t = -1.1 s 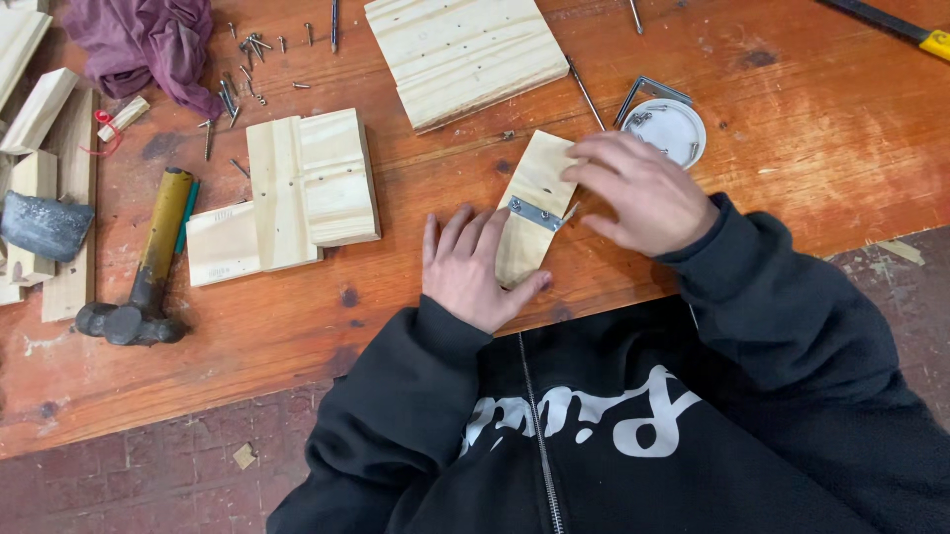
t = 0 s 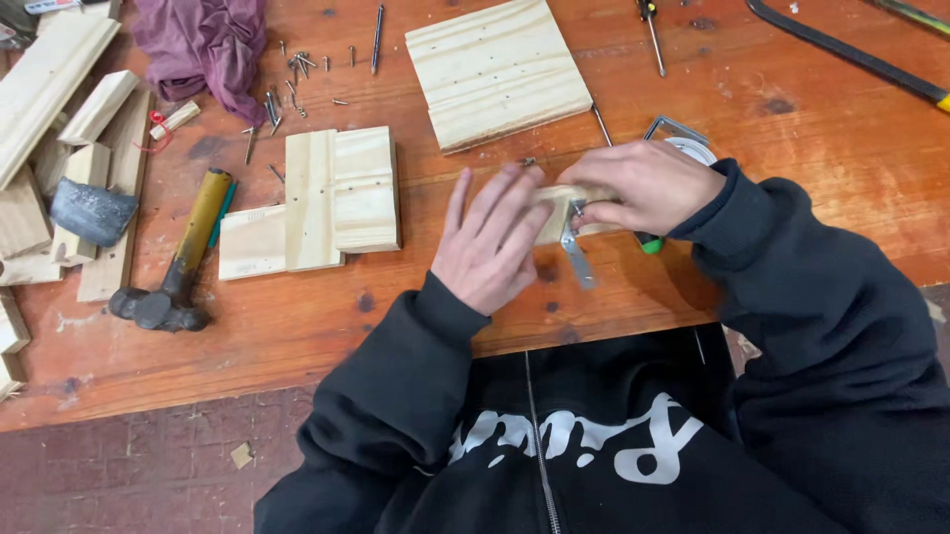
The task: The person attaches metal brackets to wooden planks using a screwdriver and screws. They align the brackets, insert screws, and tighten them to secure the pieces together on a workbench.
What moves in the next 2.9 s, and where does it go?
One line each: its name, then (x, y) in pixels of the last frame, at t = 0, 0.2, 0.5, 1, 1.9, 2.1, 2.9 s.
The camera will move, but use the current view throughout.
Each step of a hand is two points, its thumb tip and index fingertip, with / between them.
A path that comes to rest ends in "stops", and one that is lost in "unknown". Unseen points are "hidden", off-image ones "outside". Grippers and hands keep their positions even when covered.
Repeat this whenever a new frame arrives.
short wooden plank with metal bracket: (564, 212) (576, 170) (620, 134) (645, 131) (644, 128) (651, 126) (660, 125)
square wooden panel: (497, 71) (497, 71) (497, 71) (494, 78) (480, 112) (487, 116) (514, 133)
left hand: (525, 249)/(552, 202) (523, 220)/(496, 147) (526, 171)/(529, 128) (559, 140)/(530, 117) (563, 168)/(520, 144) (563, 183)/(532, 151) (533, 217)/(508, 166)
right hand: (577, 222)/(563, 187) (602, 187)/(591, 155) (628, 144)/(633, 105) (663, 140)/(662, 97) (663, 141)/(667, 99) (669, 140)/(674, 99) (679, 141)/(684, 99)

